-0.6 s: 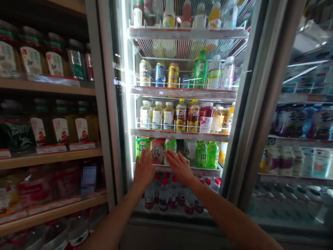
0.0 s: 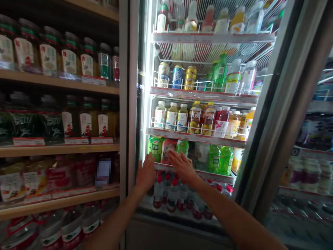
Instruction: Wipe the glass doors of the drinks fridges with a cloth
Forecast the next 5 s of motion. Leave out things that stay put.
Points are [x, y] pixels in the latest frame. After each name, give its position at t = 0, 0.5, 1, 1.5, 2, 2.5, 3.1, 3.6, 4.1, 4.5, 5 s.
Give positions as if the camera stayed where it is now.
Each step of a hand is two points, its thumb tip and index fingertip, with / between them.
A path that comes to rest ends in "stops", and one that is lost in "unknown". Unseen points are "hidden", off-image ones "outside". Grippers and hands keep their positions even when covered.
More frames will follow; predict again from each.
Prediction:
small pale wiping cloth: [170, 152] [155, 144] [139, 147] [167, 154] [192, 153] [205, 158] [216, 163] [238, 155] [251, 151] [236, 156] [235, 142]
left hand: [152, 170]/[154, 156] [136, 167]/[138, 152] [126, 168]/[125, 154] [141, 169]/[142, 155] [166, 171]/[168, 157] [181, 169]/[184, 154] [182, 168]/[185, 155] [187, 164]/[191, 150] [187, 164]/[190, 150] [186, 157]/[188, 143] [186, 158]/[187, 144]
right hand: [174, 163]/[166, 155] [161, 157]/[151, 149] [144, 160]/[136, 152] [172, 169]/[162, 161] [198, 170]/[189, 159] [211, 172]/[203, 160] [222, 176]/[215, 162] [238, 169]/[237, 155] [245, 166]/[250, 153] [234, 169]/[234, 156] [229, 157]/[228, 144]

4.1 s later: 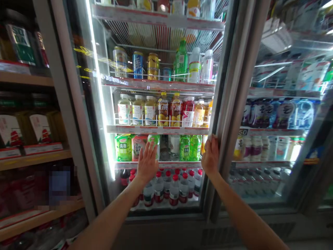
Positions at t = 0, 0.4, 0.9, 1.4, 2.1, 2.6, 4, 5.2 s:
small pale wiping cloth: [211, 138] [199, 145] [197, 131] [201, 125] [165, 133] [154, 131] [106, 115] [130, 110]
left hand: [155, 159]/[157, 145] [153, 153]/[154, 138] [154, 153]/[154, 139] [151, 151]/[150, 138] [146, 150]/[145, 137] [133, 152]/[130, 138] [93, 165]/[94, 148] [115, 131]/[111, 117]
right hand: [207, 152]/[209, 140] [199, 156]/[196, 144] [193, 146]/[191, 135] [193, 141]/[193, 128] [171, 144]/[164, 134] [159, 142]/[149, 134] [116, 132]/[100, 123] [137, 124]/[127, 117]

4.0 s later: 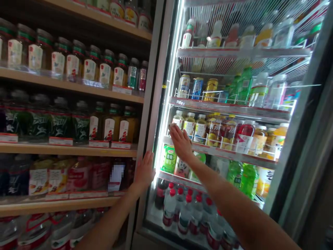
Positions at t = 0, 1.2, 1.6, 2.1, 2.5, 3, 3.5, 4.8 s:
small pale wiping cloth: [172, 127] [193, 126] [212, 138] [242, 131] [260, 139] [298, 126] [292, 146] [221, 176]
left hand: [151, 167]/[154, 153] [176, 142]/[176, 129] [195, 148]/[195, 134] [207, 154]/[205, 139] [213, 160]/[213, 146] [220, 161]/[220, 146] [224, 172]/[224, 156] [195, 189]/[198, 174]
right hand: [176, 143]/[167, 133] [197, 140]/[189, 131] [220, 151]/[210, 141] [243, 151]/[236, 138] [261, 158]/[255, 143] [287, 146]/[287, 128] [283, 168]/[287, 151] [231, 198]/[218, 184]

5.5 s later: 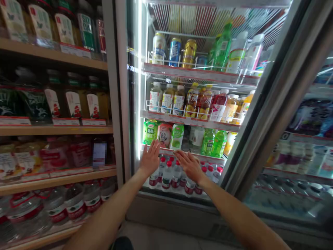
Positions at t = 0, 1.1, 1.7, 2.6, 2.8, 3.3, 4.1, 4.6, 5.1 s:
small pale wiping cloth: [177, 153] [153, 140] [138, 151] [181, 152] [190, 142] [202, 148] [231, 145] [243, 138] [227, 129]
left hand: [158, 156]/[161, 144] [132, 157]/[134, 144] [120, 161]/[122, 148] [154, 159]/[157, 146] [163, 158]/[166, 145] [176, 160]/[179, 146] [181, 157]/[184, 145] [180, 153]/[183, 141] [171, 147]/[172, 134]
right hand: [184, 161]/[174, 153] [158, 154]/[150, 146] [141, 158]/[133, 152] [186, 162]/[177, 153] [193, 159]/[187, 148] [204, 162]/[198, 151] [226, 160]/[228, 147] [235, 152]/[242, 141] [224, 143]/[224, 129]

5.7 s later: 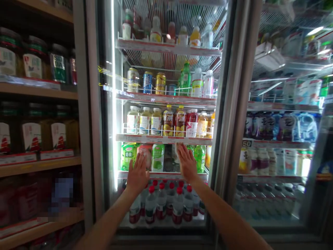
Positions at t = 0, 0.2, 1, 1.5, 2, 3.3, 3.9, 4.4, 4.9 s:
small pale wiping cloth: [180, 146] [192, 138] [181, 139] [183, 138] [180, 139] [159, 136] [131, 141] [119, 141] [109, 136]
left hand: [146, 169]/[146, 155] [145, 169]/[146, 155] [142, 167]/[143, 151] [142, 164]/[142, 150] [141, 163]/[141, 148] [158, 151]/[161, 142] [139, 151]/[139, 144] [129, 152]/[126, 141] [127, 146]/[121, 136]
right hand: [184, 158]/[177, 147] [189, 152]/[185, 140] [181, 153]/[175, 142] [183, 152]/[178, 140] [179, 153]/[174, 141] [185, 146]/[184, 135] stops

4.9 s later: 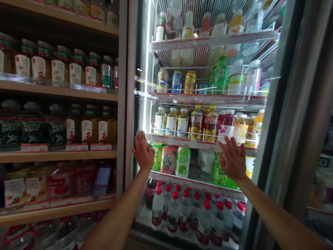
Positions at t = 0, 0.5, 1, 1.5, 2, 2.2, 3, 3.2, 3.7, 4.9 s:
small pale wiping cloth: [140, 135] [147, 124] [153, 124] [167, 118] [172, 121] [194, 129] [148, 151] [172, 158] [164, 154] [155, 138]
left hand: [155, 146]/[150, 135] [158, 137]/[154, 127] [162, 136]/[158, 125] [176, 133]/[172, 122] [179, 136]/[176, 124] [192, 145]/[194, 134] [157, 163]/[152, 153] [171, 171]/[171, 160] [168, 167]/[164, 156] [167, 152]/[160, 141]

